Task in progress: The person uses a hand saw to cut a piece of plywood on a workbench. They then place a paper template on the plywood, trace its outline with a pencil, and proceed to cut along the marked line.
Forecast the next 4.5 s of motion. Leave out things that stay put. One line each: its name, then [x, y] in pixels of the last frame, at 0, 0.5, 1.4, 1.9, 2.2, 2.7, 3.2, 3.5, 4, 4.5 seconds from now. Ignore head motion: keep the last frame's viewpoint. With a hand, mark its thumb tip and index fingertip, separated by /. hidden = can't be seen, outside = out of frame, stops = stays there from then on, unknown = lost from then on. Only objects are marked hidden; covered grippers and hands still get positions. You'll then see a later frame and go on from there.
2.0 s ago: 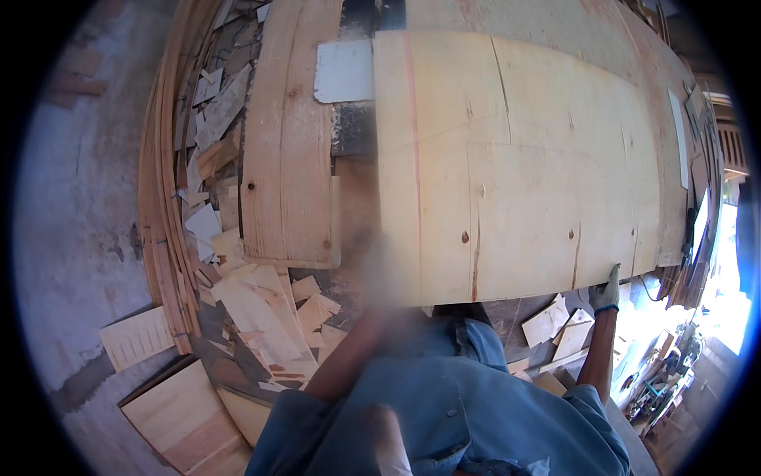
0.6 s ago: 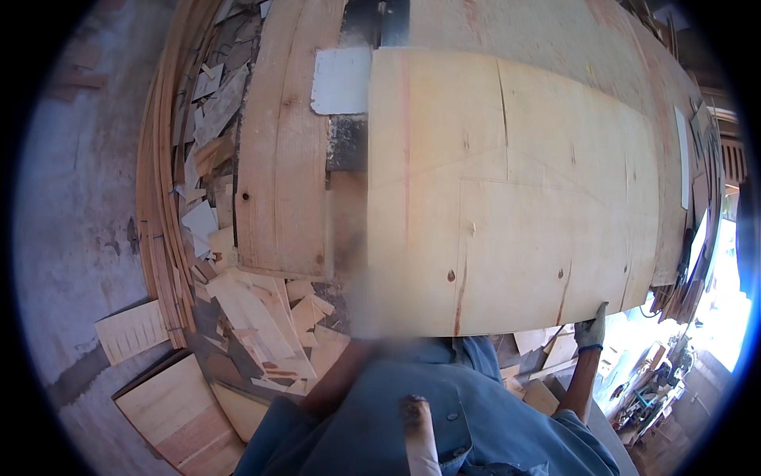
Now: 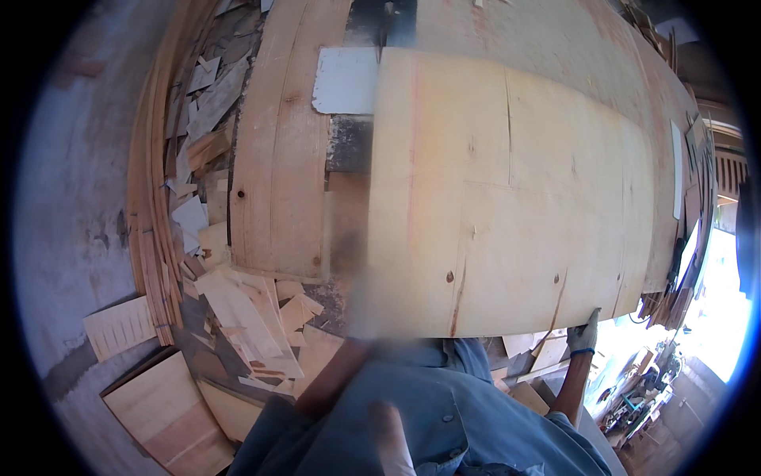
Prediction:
pale plywood sheet with a red line: [533, 200] [531, 190] [530, 169] [530, 169] [534, 171] [534, 160] [534, 157] [541, 154] [534, 150] [534, 147]
left hand: [366, 269]/[372, 282] [362, 254]/[369, 265] [364, 236]/[367, 239] [359, 281]/[361, 273] [359, 283]/[362, 275] [360, 269]/[362, 257] [356, 261]/[356, 253] [362, 254]/[361, 246] [350, 258]/[354, 243] [351, 246]/[351, 233]
right hand: [599, 307]/[585, 304] [596, 305]/[584, 301] [601, 284]/[588, 287] [603, 279]/[591, 277] [601, 279]/[589, 274] [601, 268]/[590, 266] [596, 270]/[592, 265] [608, 267]/[598, 264] [601, 259]/[591, 256] [588, 262]/[597, 254]

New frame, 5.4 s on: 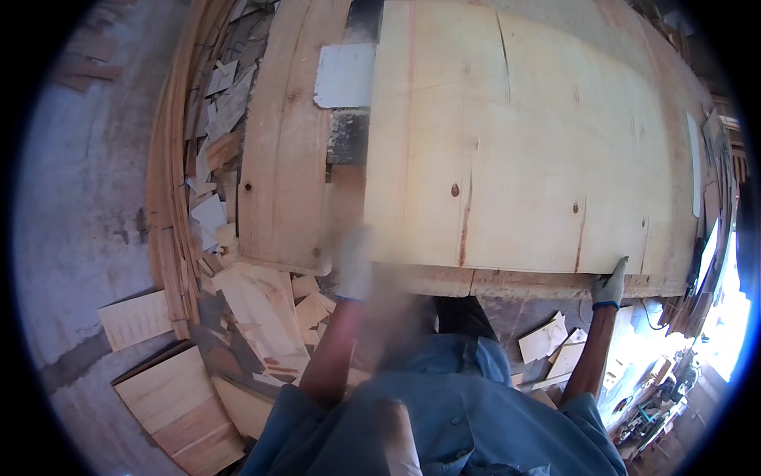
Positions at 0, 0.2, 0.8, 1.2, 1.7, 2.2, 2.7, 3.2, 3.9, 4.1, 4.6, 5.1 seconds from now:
pale plywood sheet with a red line: [539, 138] [541, 139] [542, 123] [538, 137] [540, 119] [538, 103] [536, 94] [534, 120] [535, 100] [533, 92] [535, 82] [527, 173]
left hand: [364, 237]/[367, 229] [371, 238]/[374, 227] [369, 218]/[370, 207] [362, 244]/[363, 237] [369, 218]/[371, 216] [372, 188]/[369, 181] [369, 181]/[373, 179] [360, 224]/[364, 220] [354, 187]/[366, 191] [354, 176]/[366, 177] [364, 157]/[376, 161] [335, 241]/[346, 242]
right hand: [602, 270]/[621, 254] [608, 265]/[623, 255] [608, 249]/[616, 241] [600, 277]/[622, 257] [603, 258]/[623, 244] [610, 234]/[620, 226] [618, 221]/[613, 216] [603, 256]/[616, 246] [608, 235]/[617, 228] [607, 226]/[622, 216] [621, 210]/[611, 206] [591, 306]/[579, 300]

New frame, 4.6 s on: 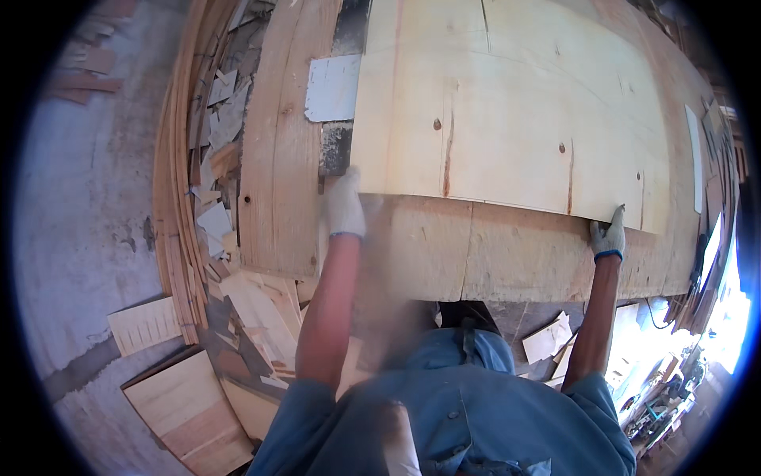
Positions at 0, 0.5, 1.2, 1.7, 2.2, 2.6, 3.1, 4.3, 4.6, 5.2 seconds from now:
pale plywood sheet with a red line: [521, 83] [515, 177] [459, 268] [462, 270] [401, 322] [365, 338] [359, 321] [346, 314] [327, 301] [332, 278]
left hand: [353, 169]/[366, 172] [330, 250]/[342, 251] [419, 377]/[416, 374] [412, 359]/[414, 354] [355, 408]/[361, 396] [287, 385]/[301, 379] [272, 373]/[285, 367] [248, 361]/[260, 355] [225, 337]/[236, 333] [230, 320]/[241, 319]
right hand: [617, 208]/[607, 205] [587, 307]/[576, 301] [511, 387]/[513, 382] [575, 361]/[566, 354] [418, 425]/[422, 420] [471, 410]/[482, 403] [466, 406]/[463, 401] [442, 414]/[439, 411] [409, 413]/[404, 413] [400, 401]/[393, 401]

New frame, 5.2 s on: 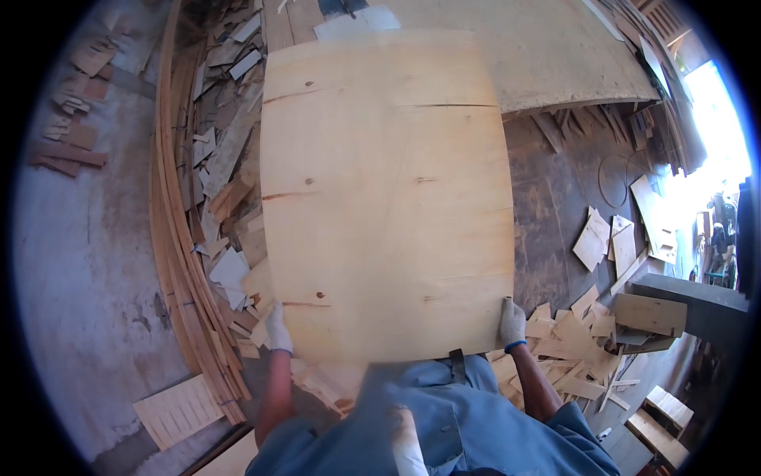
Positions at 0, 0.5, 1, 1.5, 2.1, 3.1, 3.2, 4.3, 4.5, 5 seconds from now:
pale plywood sheet with a red line: [380, 181] [376, 181] [363, 191] [338, 186] [329, 181] [331, 149] [327, 136] [311, 112] stops
left hand: [275, 302]/[289, 302] [262, 292]/[273, 292] [379, 380]/[376, 370] [277, 354]/[287, 347] [242, 338]/[251, 330] [244, 284]/[249, 276] [236, 272]/[243, 266] [217, 242]/[226, 241] [220, 249]/[228, 246] [216, 243]/[226, 242]
right hand: [508, 299]/[500, 312] [500, 306]/[492, 317] [445, 346]/[441, 346] [510, 222]/[513, 215] [522, 171]/[520, 168] [496, 191]/[496, 193] [490, 170]/[491, 178] [469, 141]/[474, 129] stops

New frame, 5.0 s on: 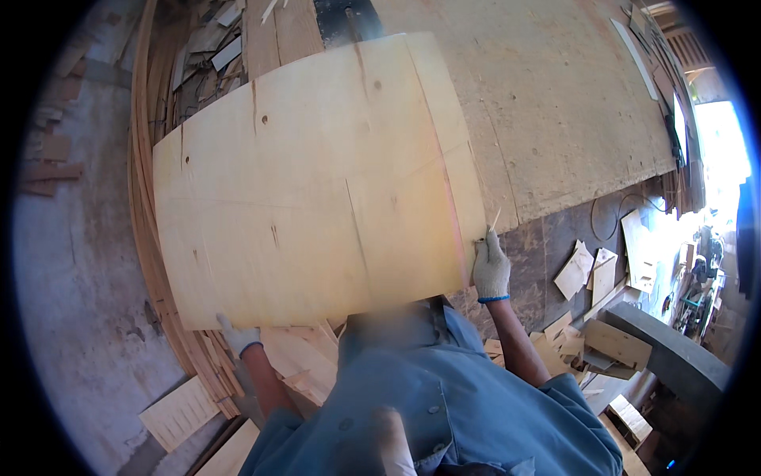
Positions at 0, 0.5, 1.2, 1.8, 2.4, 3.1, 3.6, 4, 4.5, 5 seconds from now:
pale plywood sheet with a red line: [304, 184] [302, 171] [311, 179] [303, 154] [298, 135] [294, 111] [291, 96] [290, 86] [290, 75] [288, 70]
left hand: [217, 315]/[224, 306] [214, 307]/[220, 298] [231, 321]/[236, 313] [212, 297]/[223, 287] [208, 284]/[220, 273] [202, 261]/[215, 251] [209, 241]/[206, 242] [208, 224]/[210, 225] [200, 214]/[210, 211] [196, 205]/[208, 201]
right hand: [481, 244]/[488, 227] [479, 226]/[488, 208] [490, 230]/[498, 215] [483, 205]/[488, 192] [480, 181]/[484, 168] [470, 148]/[476, 140] [463, 122]/[470, 116] [461, 109]/[466, 104] [454, 91]/[459, 91] [451, 82]/[455, 86]

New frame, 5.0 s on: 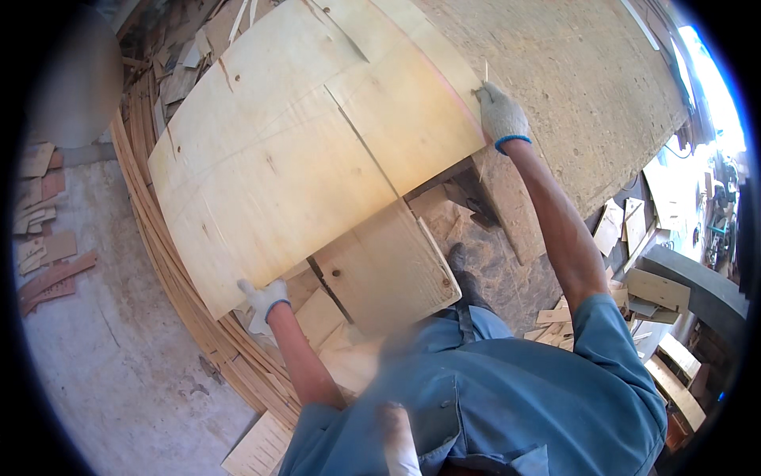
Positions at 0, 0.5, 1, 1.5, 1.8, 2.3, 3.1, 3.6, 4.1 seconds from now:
pale plywood sheet with a red line: [293, 115] [292, 114] [275, 106] [318, 240] [379, 303] [382, 326] [415, 304] [477, 310] [480, 297]
left hand: [236, 279]/[246, 268] [237, 275]/[244, 267] [207, 277]/[213, 265] [309, 384]/[303, 375] [398, 411]/[398, 399] [442, 402]/[451, 391] [445, 412]/[442, 405] [421, 426]/[423, 414] [437, 420]/[437, 409]
right hand: [480, 91]/[482, 91] [477, 88]/[480, 87] [485, 58]/[485, 54] [530, 165]/[526, 157] [535, 209]/[534, 200] [523, 306]/[525, 296] [517, 313]/[512, 311] [580, 284]/[571, 283] [586, 323]/[583, 325]

